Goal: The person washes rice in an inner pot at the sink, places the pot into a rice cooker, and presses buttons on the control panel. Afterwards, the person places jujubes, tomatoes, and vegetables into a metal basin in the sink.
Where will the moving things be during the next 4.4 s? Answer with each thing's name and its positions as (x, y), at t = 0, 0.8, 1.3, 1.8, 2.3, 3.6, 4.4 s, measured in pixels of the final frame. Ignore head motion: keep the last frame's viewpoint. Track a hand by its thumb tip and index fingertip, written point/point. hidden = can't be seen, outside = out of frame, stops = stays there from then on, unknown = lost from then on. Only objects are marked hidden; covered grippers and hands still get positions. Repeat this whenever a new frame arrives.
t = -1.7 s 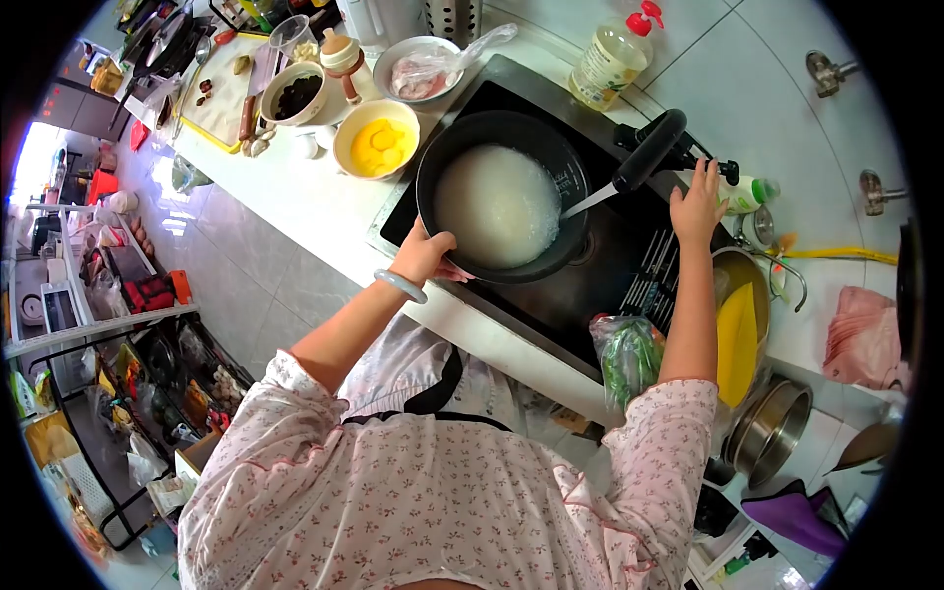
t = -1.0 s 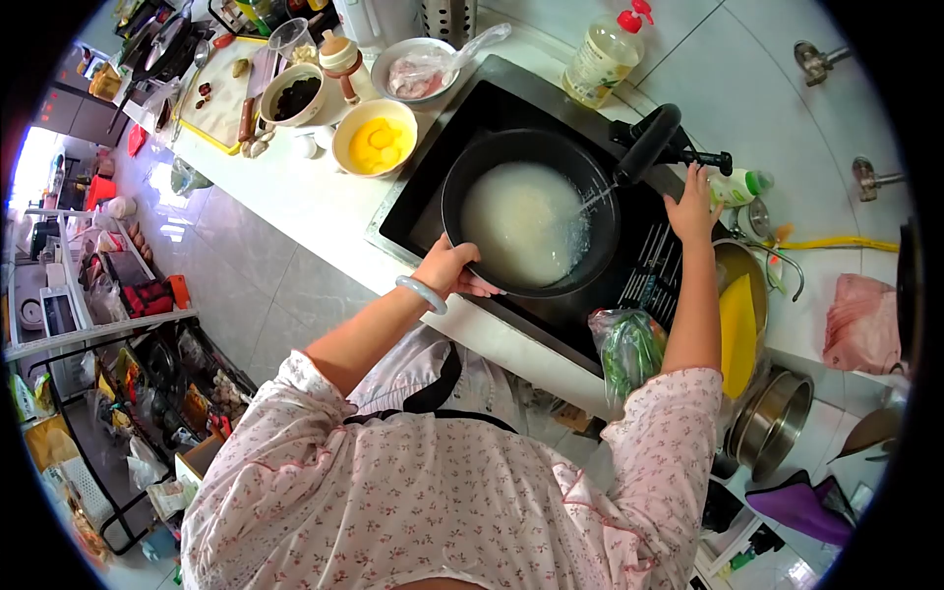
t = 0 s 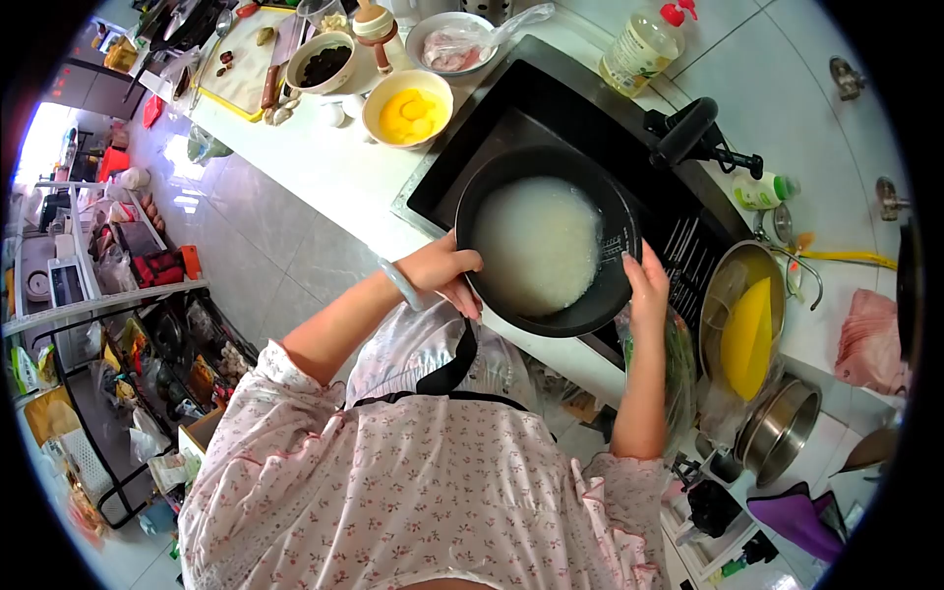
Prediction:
black inner pot with rice: (547, 240) (563, 249) (508, 251) (241, 248) (127, 238) (51, 185) (30, 234)
left hand: (467, 241)/(476, 246) (479, 254)/(489, 247) (405, 288)/(420, 269) (202, 314)/(216, 296) (123, 287)/(131, 277) (51, 204)/(55, 207) (35, 252)/(36, 255)
right hand: (615, 234)/(615, 211) (635, 248)/(641, 220) (592, 239)/(593, 203) (264, 190)/(260, 157) (126, 193)/(125, 184) (53, 166)/(51, 170) (34, 235)/(32, 244)

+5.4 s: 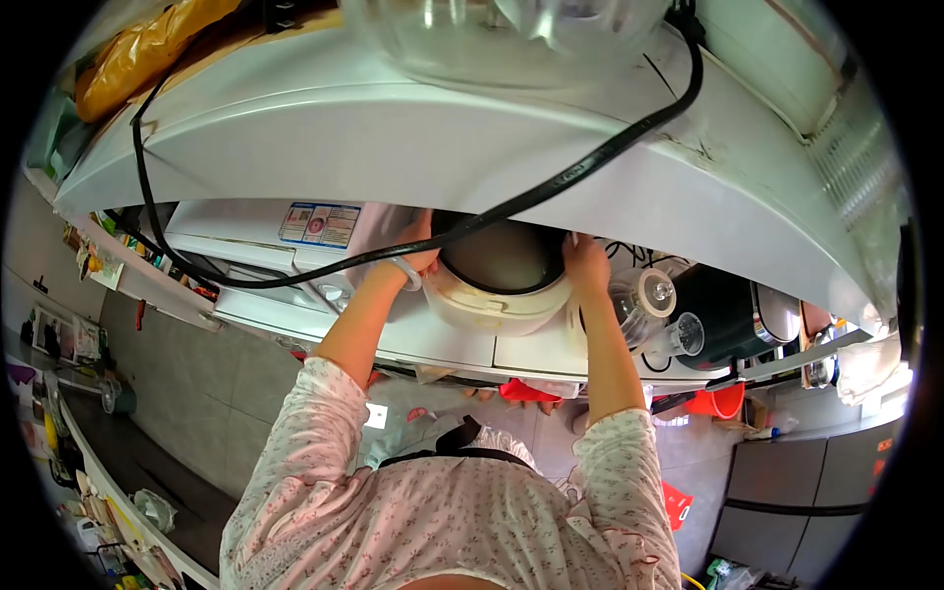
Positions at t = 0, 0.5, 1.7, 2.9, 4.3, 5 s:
white rice cooker with black lid: (499, 292) (499, 277) (493, 270) (523, 246) stops
glass kettle with cream lid: (637, 302) (637, 302) (637, 302) (620, 322) (657, 480) hidden
cream kettle base with black plate: (582, 332) (582, 332) (582, 332) (612, 332) (592, 326) (588, 321)
left hand: (430, 211)/(422, 189) (414, 230)/(393, 187) (458, 292)/(473, 243) (574, 321)/(578, 323) (513, 574)/(519, 561) unknown
right hand: (557, 219)/(568, 207) (653, 114)/(662, 106) (536, 333)/(564, 289) (636, 323)/(608, 329) (606, 335)/(582, 337) (602, 334)/(579, 338)

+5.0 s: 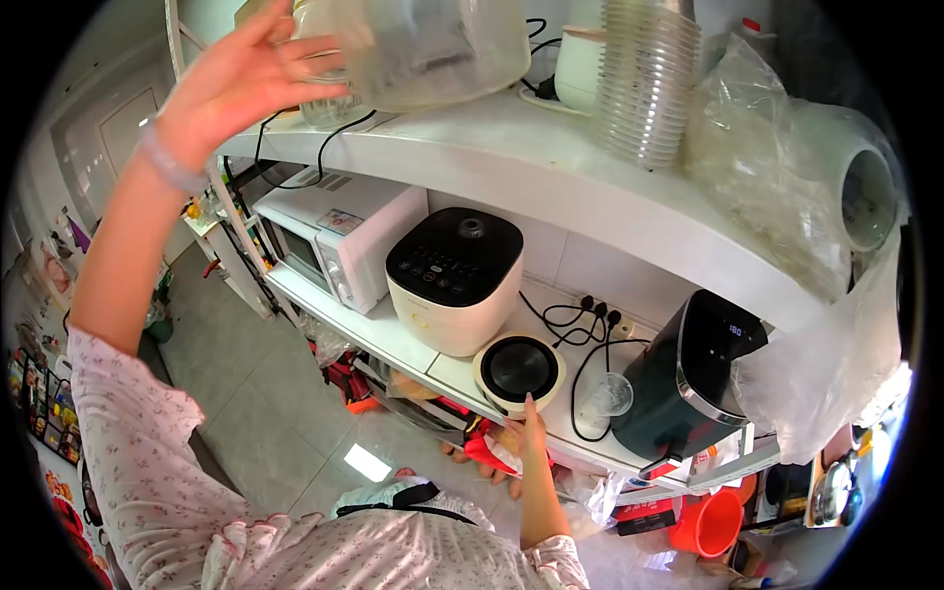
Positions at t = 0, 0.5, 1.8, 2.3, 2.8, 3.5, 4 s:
glass kettle with cream lid: (428, 44) (471, 60) hidden hidden hidden hidden hidden
cream kettle base with black plate: (519, 372) (519, 371) (478, 395) (482, 399) (484, 393) (354, 207) (335, 197)
black power cord: (568, 327) (568, 327) (568, 327) (568, 349) (591, 344) (572, 358) (553, 378)
left hand: outside outside/(391, 21) (438, 373)/(445, 363) (435, 379)/(436, 362) (431, 377)/(437, 369) (305, 169)/(318, 184) (307, 148)/(313, 165)
right hand: (517, 375)/(506, 384) (516, 374)/(505, 383) (550, 373)/(533, 376) (515, 333)/(507, 343) (568, 322)/(554, 328) (536, 328)/(528, 339) (525, 335)/(520, 347)

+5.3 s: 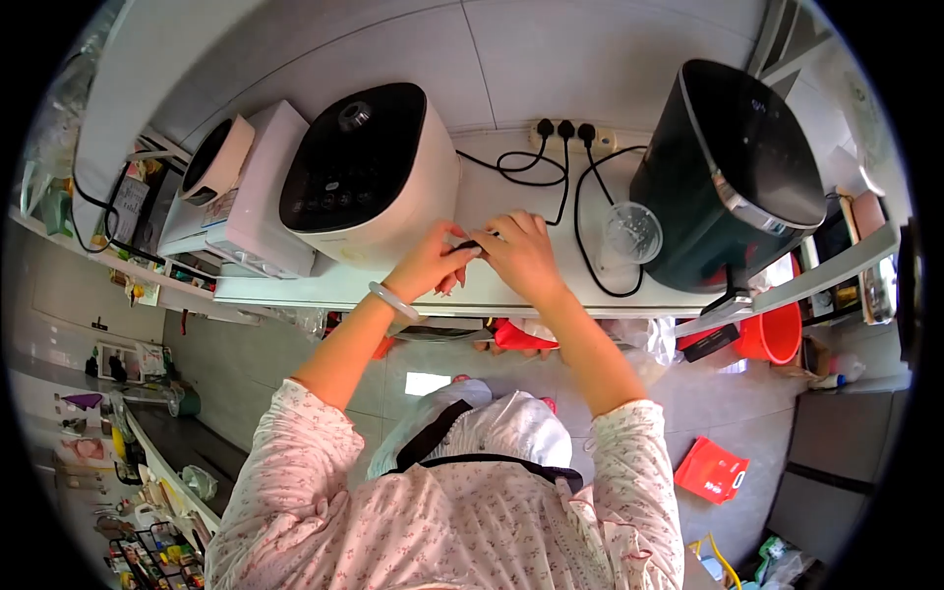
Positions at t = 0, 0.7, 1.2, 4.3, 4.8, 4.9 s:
black power cord: (552, 221) (467, 160) (454, 153) hidden hidden hidden
left hand: (458, 228)/(453, 213) (281, 138)/(274, 123) (251, 129)/(262, 129) unknown
right hand: (470, 230)/(463, 206) (477, 140)/(477, 137) (458, 142)/(459, 136) unknown

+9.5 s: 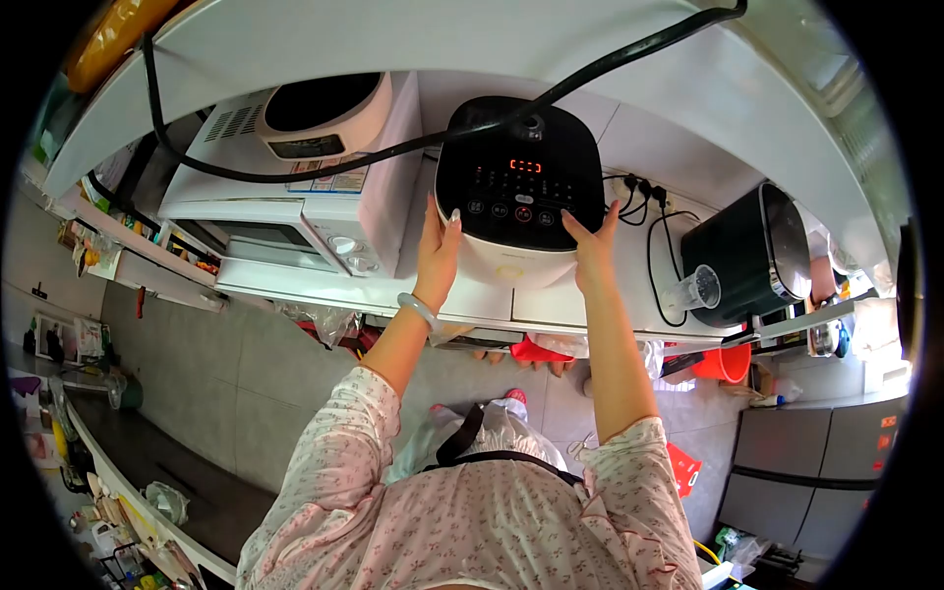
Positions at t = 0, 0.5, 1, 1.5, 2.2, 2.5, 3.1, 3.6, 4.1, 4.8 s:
left hand: (446, 194)/(424, 166) (443, 193)/(424, 170) (442, 192)/(418, 171) (442, 192)/(419, 169) (475, 282)/(485, 245) (423, 337)/(424, 299) (218, 424)/(219, 393) (161, 445)/(155, 433) (123, 421)/(121, 418) (96, 431)/(100, 431)
right hand: (551, 194)/(602, 182) (551, 192)/(602, 182) (491, 233)/(510, 182) (493, 227)/(509, 185) (585, 246)/(513, 238) (516, 264)/(437, 290) (288, 380)/(234, 405) (176, 403)/(158, 427) (124, 389)/(122, 403) (90, 404)/(94, 414)

